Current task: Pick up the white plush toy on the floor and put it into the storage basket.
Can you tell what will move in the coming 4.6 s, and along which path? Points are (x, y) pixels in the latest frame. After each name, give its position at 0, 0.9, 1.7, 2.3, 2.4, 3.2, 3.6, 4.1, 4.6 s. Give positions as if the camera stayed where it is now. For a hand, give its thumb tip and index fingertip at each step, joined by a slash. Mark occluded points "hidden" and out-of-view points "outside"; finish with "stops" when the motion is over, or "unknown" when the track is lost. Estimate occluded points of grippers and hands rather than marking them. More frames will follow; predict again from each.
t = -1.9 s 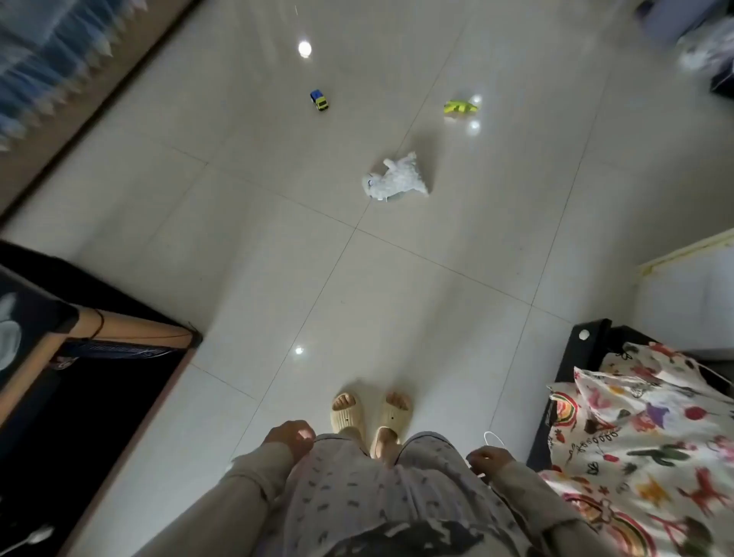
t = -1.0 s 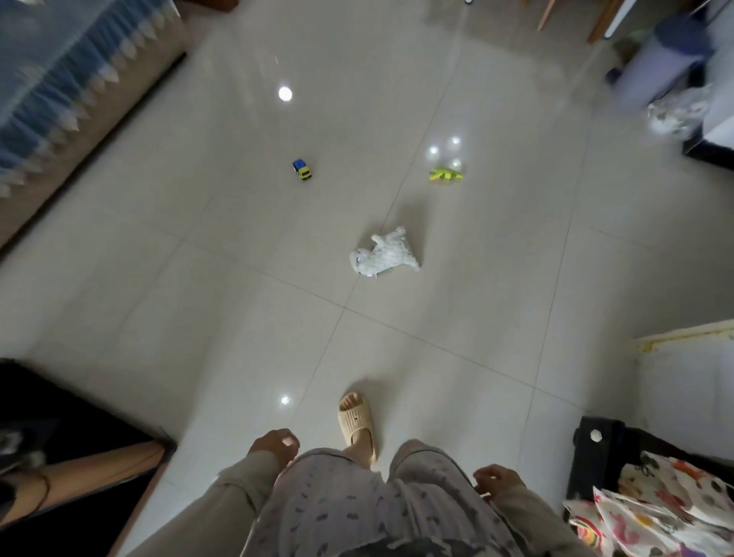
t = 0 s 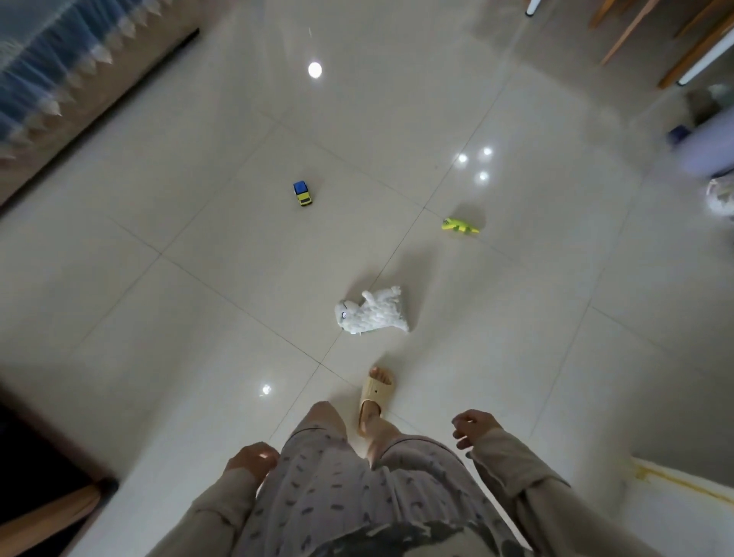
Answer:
white plush toy: (374, 314) (374, 314) (370, 312) (374, 345) (379, 342) (400, 283) (388, 197) (392, 70) outside
left hand: (270, 463)/(277, 465) (330, 325)/(332, 329) (346, 302)/(344, 308) (331, 322)/(326, 326) (327, 316)/(324, 319) (314, 266)/(322, 262) (305, 182)/(311, 177) (321, 34)/(323, 32) outside
right hand: (459, 426)/(454, 430) (414, 338)/(412, 339) (395, 301)/(394, 303) (425, 325)/(420, 330) (439, 324)/(431, 324) (479, 270)/(471, 265) (461, 180)/(451, 176) (463, 75)/(457, 70) outside

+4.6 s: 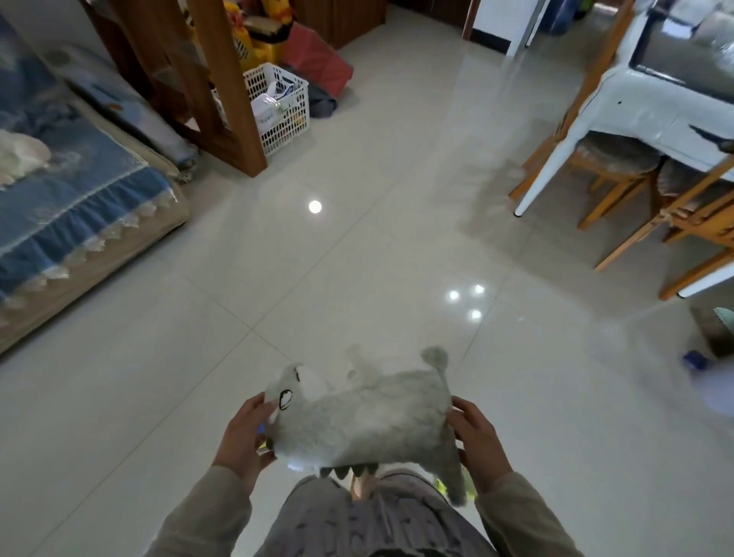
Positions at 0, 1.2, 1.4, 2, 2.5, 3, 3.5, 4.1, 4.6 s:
white plush toy: (361, 420) (397, 136) (396, 120) (377, 64) (352, 22) (335, 2) outside outside (270, 34)
left hand: (277, 401)/(282, 392) (346, 126)/(348, 120) (350, 114)/(351, 106) (334, 79)/(336, 69) (315, 24)/(316, 19) (304, 7)/(302, 9) (287, 5)/outside outside/(248, 3) (249, 49)/(248, 58)
right hand: (443, 412)/(437, 402) (447, 148)/(443, 149) (443, 132)/(439, 133) (413, 69)/(408, 67) (387, 38)/(383, 37) (366, 11)/(363, 10) outside outside (291, 34)/(289, 30)

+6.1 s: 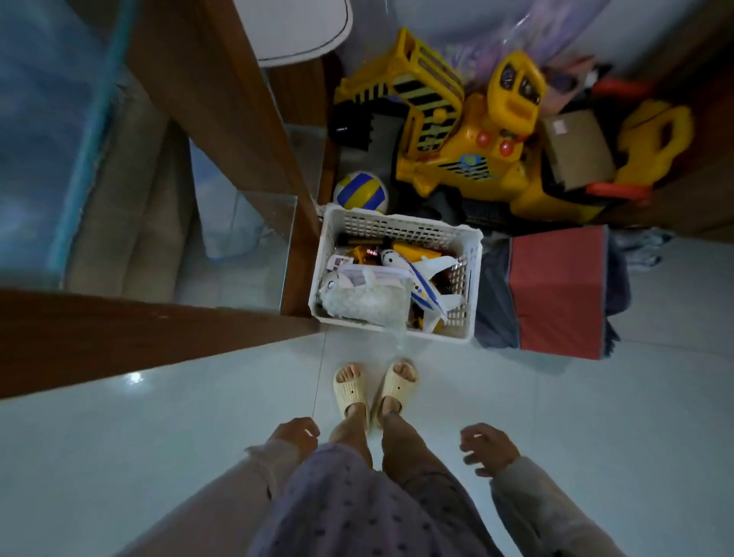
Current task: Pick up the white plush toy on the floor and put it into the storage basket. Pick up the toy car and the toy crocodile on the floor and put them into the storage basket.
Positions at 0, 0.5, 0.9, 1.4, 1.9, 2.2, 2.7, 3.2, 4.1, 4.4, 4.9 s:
left hand: (310, 438)/(319, 435) (274, 429)/(288, 431) outside outside outside outside outside outside outside outside outside
right hand: (473, 449)/(465, 447) (470, 427)/(467, 430) (455, 379)/(456, 386) (323, 472)/(322, 465) (242, 501)/(252, 486) (145, 537)/(149, 515) outside outside outside outside outside

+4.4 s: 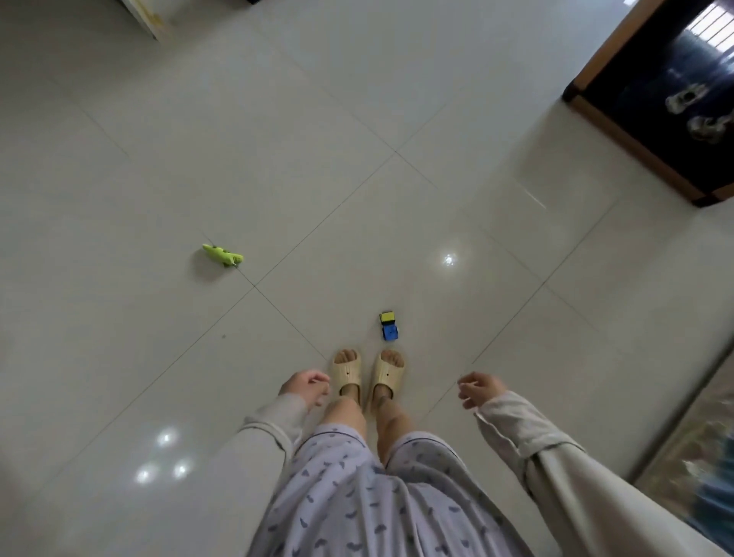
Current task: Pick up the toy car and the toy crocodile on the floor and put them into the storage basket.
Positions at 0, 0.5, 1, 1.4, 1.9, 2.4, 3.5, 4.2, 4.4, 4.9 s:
yellow and blue toy car: (389, 325) (389, 325) (388, 322) (392, 324) (431, 365) (472, 366) (316, 219) (212, 127) (205, 127) (231, 189)
left hand: (324, 387)/(332, 382) (342, 325)/(345, 327) (347, 327)/(351, 326) (343, 323)/(345, 324) (302, 354)/(306, 353) (289, 423)/(294, 419) (111, 277)/(124, 278) (111, 260)/(116, 259) (113, 228)/(130, 234) (188, 242)/(189, 251)
right hand: (468, 393)/(463, 394) (412, 350)/(411, 350) (380, 333)/(397, 326) (382, 331)/(394, 333) (418, 382)/(431, 369) (459, 387)/(477, 376) (308, 238)/(330, 227) (208, 137)/(223, 133) (202, 135)/(220, 135) (228, 196)/(238, 192)

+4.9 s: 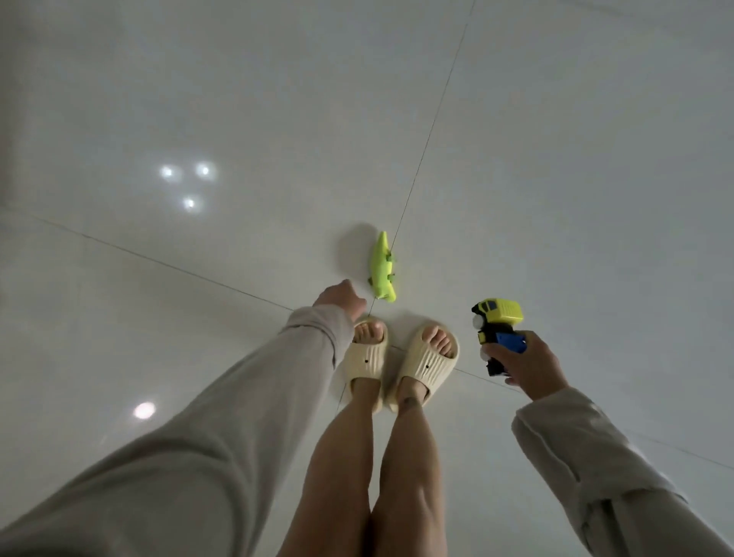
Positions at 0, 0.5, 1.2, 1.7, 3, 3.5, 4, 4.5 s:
yellow and blue toy car: (499, 331) (487, 345) outside outside outside outside outside outside
green toy crocodile: (382, 268) (386, 264) outside outside outside outside outside outside
left hand: (362, 301)/(351, 294) (386, 281)/(372, 273) outside outside outside outside outside outside
right hand: (481, 348)/(500, 339) (473, 359)/(487, 347) outside outside outside outside outside outside

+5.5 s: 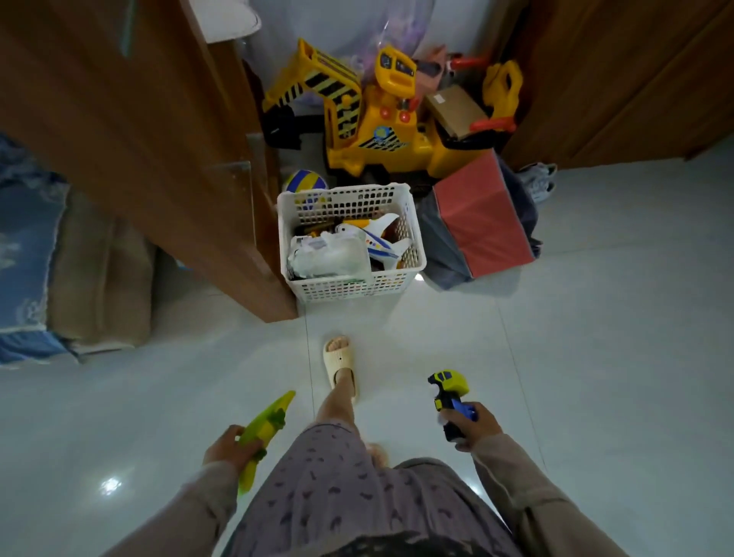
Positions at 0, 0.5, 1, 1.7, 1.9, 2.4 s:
yellow and blue toy car: (452, 400) hidden hidden (399, 246) (384, 248) (375, 254)

